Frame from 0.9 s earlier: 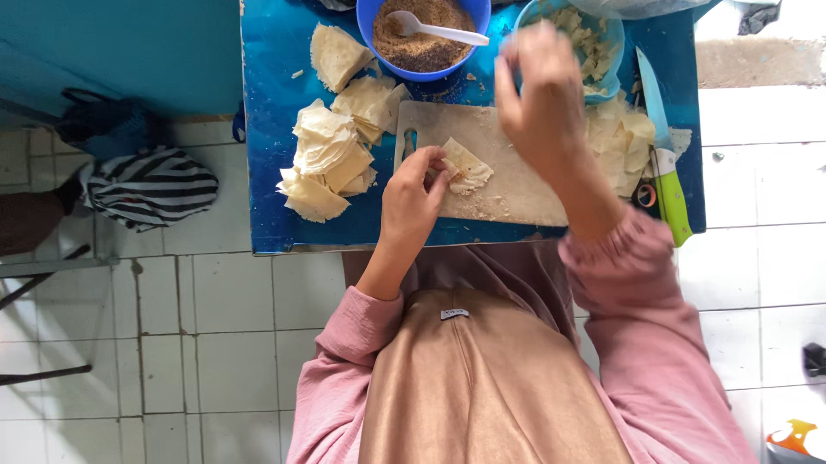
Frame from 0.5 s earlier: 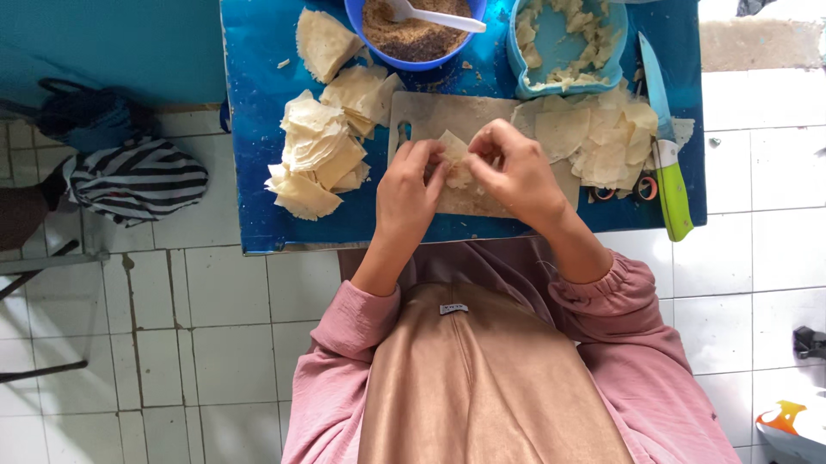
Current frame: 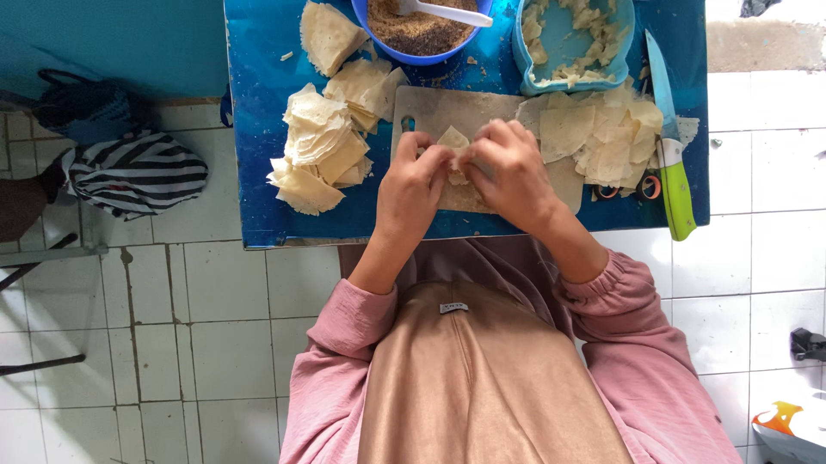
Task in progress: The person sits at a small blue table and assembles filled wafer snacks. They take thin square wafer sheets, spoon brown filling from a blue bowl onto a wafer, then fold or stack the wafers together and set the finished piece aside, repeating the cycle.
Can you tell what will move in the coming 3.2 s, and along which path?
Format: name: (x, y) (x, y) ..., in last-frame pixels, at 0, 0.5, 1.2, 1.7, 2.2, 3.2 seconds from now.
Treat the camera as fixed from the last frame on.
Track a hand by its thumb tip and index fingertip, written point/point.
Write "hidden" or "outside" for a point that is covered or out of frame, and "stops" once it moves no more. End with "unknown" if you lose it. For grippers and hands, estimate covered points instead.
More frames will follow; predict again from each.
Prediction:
left hand: (447, 163)/(449, 152) (434, 176)/(443, 160) (442, 167)/(443, 152) (441, 149)/(431, 150) (438, 173)/(441, 155) (434, 164)/(436, 152)
right hand: (467, 169)/(466, 160) (458, 163)/(463, 158) (452, 158)/(460, 154) (448, 170)/(454, 159) (456, 165)/(454, 154) (452, 163)/(450, 154)

